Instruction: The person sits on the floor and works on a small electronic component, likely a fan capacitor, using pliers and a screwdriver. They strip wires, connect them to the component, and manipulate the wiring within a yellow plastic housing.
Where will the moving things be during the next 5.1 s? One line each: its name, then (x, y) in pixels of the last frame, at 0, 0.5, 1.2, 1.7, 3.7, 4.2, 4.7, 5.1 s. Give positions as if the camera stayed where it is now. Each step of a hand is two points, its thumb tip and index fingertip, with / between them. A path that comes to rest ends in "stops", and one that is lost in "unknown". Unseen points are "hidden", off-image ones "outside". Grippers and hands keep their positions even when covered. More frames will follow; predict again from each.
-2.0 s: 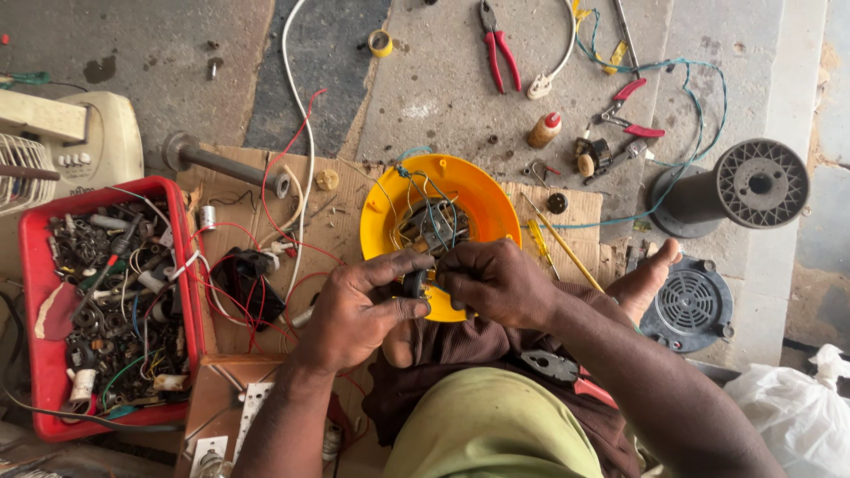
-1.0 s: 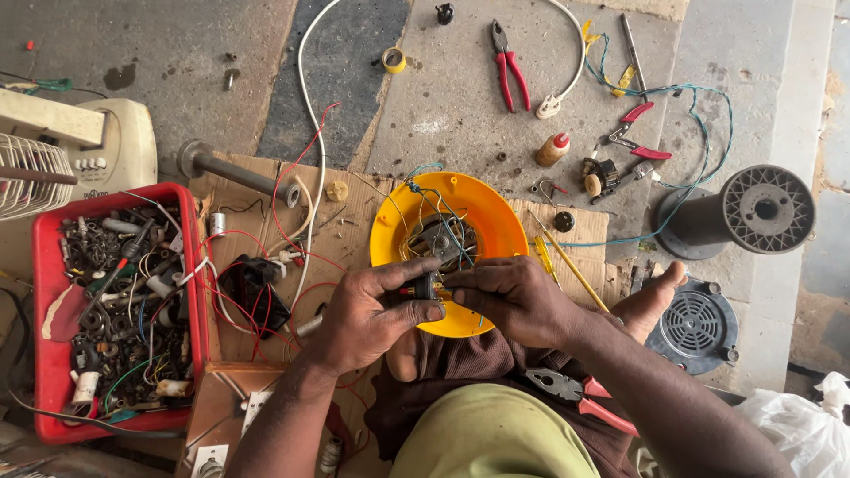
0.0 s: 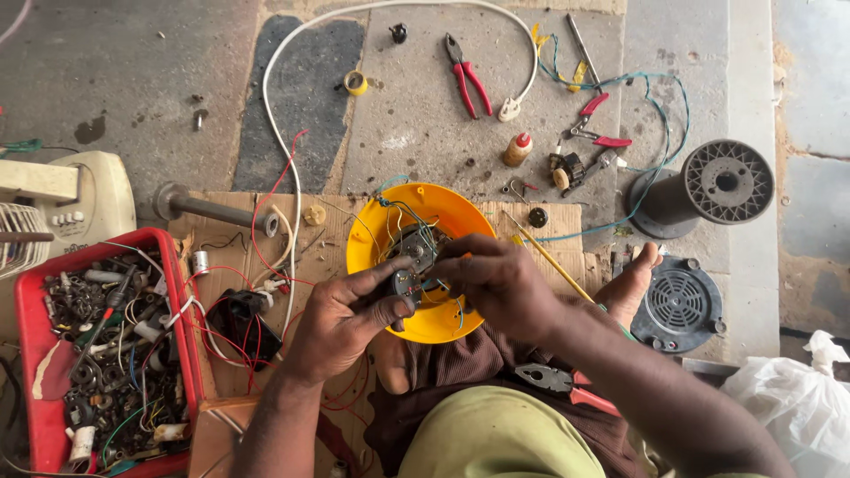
round black rotary switch: (405, 287) (398, 287) (401, 283) (406, 305) hidden hidden hidden (403, 390)
blue wire lead: (418, 223) (419, 227) (420, 232) (413, 239) hidden hidden hidden (419, 309)
left hand: (404, 308)/(411, 267) (399, 287)/(406, 269) (394, 283)/(399, 275) (396, 325)/(404, 286) unknown
right hand: (461, 283)/(432, 271) (430, 300)/(419, 281) (432, 286)/(431, 280) (429, 298)/(421, 301) unknown

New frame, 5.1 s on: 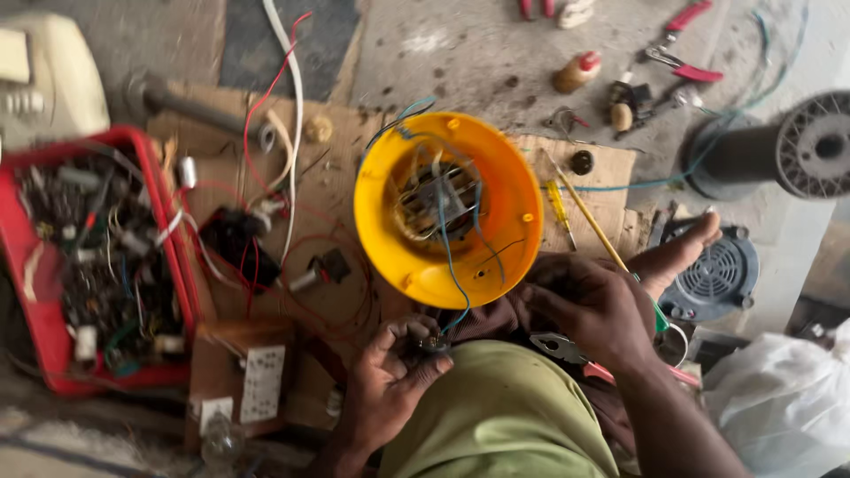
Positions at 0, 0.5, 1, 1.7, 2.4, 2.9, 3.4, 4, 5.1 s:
round black rotary switch: (428, 344) (486, 337) (537, 334) (538, 328) (550, 319) (606, 275) (607, 265) (570, 283) (558, 277)
blue wire lead: (449, 259) (460, 252) (480, 239) (486, 247) (490, 241) (505, 200) (497, 190) (493, 199) (494, 190)
thin yellow wire lead: hidden (438, 255) (438, 255) (438, 255) (438, 255) (428, 239) (436, 258) (435, 256) (445, 273)
left hand: (439, 365)/(426, 341) (480, 387)/(477, 359) (421, 307)/(411, 285) (354, 215)/(346, 195) (407, 224)/(376, 190) (468, 267)/(474, 250) (459, 313)/(462, 310) (460, 304)/(464, 287) (514, 334)/(516, 319)
right hand: (531, 295)/(528, 283) (501, 320)/(484, 323) (542, 320)/(528, 325) (540, 314)/(527, 313) (559, 302)/(546, 300) (630, 248)/(605, 244) (636, 251)/(604, 243) (586, 304)/(585, 270) (580, 299)/(577, 258)

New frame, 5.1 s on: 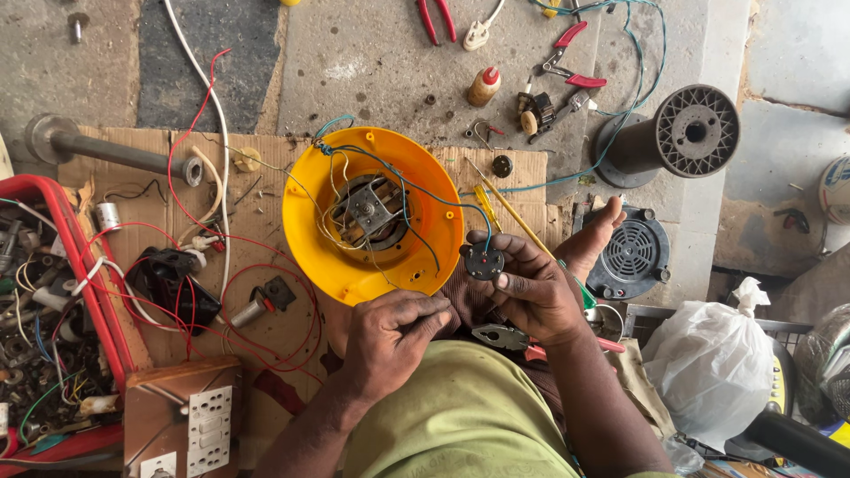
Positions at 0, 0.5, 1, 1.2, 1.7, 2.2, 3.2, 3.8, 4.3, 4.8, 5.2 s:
round black rotary switch: (482, 260) (478, 263) (467, 275) (460, 275) (456, 265) (452, 266) (468, 270) stops
thin yellow wire lead: (379, 268) (378, 268) (377, 268) (378, 266) (376, 254) (374, 256) hidden hidden hidden (413, 287) hidden
left hand: (447, 317)/(447, 302) (446, 317)/(447, 302) (447, 309)/(451, 294) (444, 304)/(443, 291) (437, 288)/(432, 261) (425, 264)/(430, 244) (442, 271)/(441, 268) (433, 275)/(434, 266) (443, 300)/(436, 294) (441, 286)/(434, 284) (444, 289)/(440, 283)
right hand: (502, 278)/(496, 241) (496, 279)/(486, 242) (485, 295)/(481, 258) (480, 298)/(474, 254) (476, 281)/(465, 244) (464, 283)/(459, 248) (482, 283)/(471, 253) (400, 303)/(391, 283) (478, 286)/(466, 257) (471, 288)/(463, 254) (469, 293)/(459, 253)

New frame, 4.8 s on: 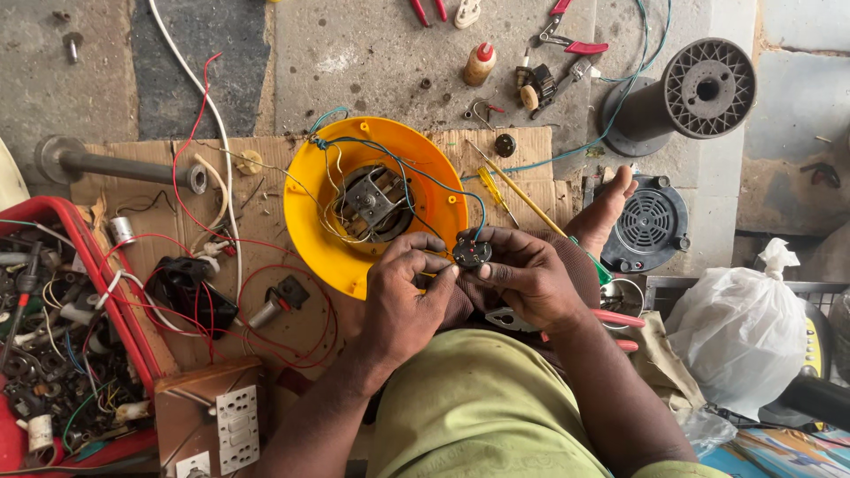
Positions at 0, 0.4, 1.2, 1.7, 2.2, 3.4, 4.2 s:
left hand: (452, 271)/(446, 270) (456, 274)/(451, 268) (439, 239)/(445, 239) (422, 249)/(426, 248) (451, 269)/(445, 262) (457, 267)/(447, 251) (446, 258)/(440, 256)

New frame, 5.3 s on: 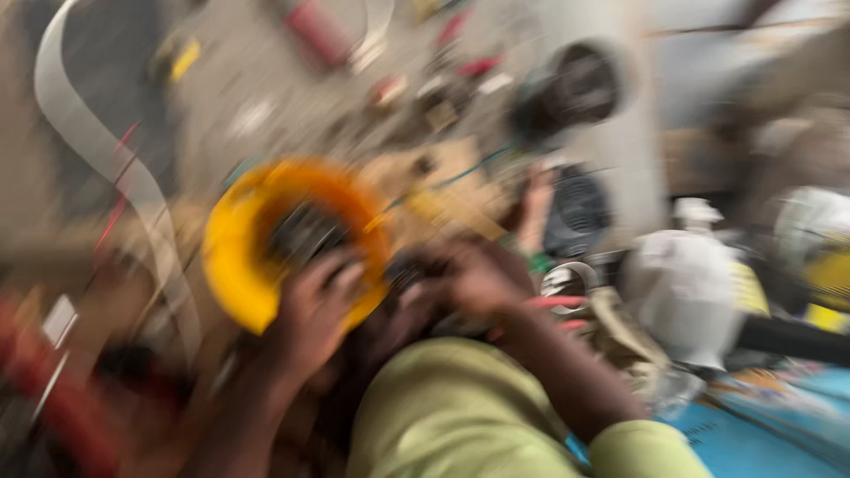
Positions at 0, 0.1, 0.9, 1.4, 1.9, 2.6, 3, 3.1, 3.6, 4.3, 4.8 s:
round black rotary switch: (409, 272) (406, 281) (403, 266) (398, 267) (396, 266) (386, 277) (392, 267) stops
left hand: (350, 280)/(358, 268) (364, 283)/(377, 262) (390, 281)/(387, 271) (376, 260)/(372, 259) (372, 271)/(366, 269) (355, 260)/(347, 260) (351, 262)/(353, 261) (354, 258)/(357, 258) (357, 239)/(363, 247) (350, 246)/(357, 250) (335, 251)/(344, 252)
right hand: (424, 306)/(411, 282) (415, 296)/(400, 270) (412, 268)/(395, 253) (407, 262)/(388, 253) (409, 253)/(390, 246) (392, 271)/(381, 261) (404, 251)/(384, 248) (405, 250)/(385, 245) (401, 263)/(384, 249) (408, 274)/(402, 248) (407, 275)/(402, 248)

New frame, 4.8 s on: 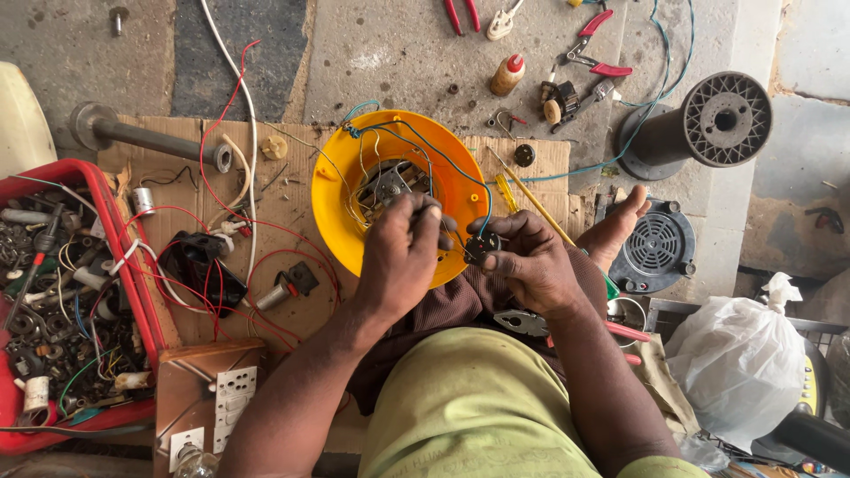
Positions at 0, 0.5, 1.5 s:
left hand: (435, 211)/(442, 214) (457, 249)/(457, 242) (455, 234)/(449, 216)

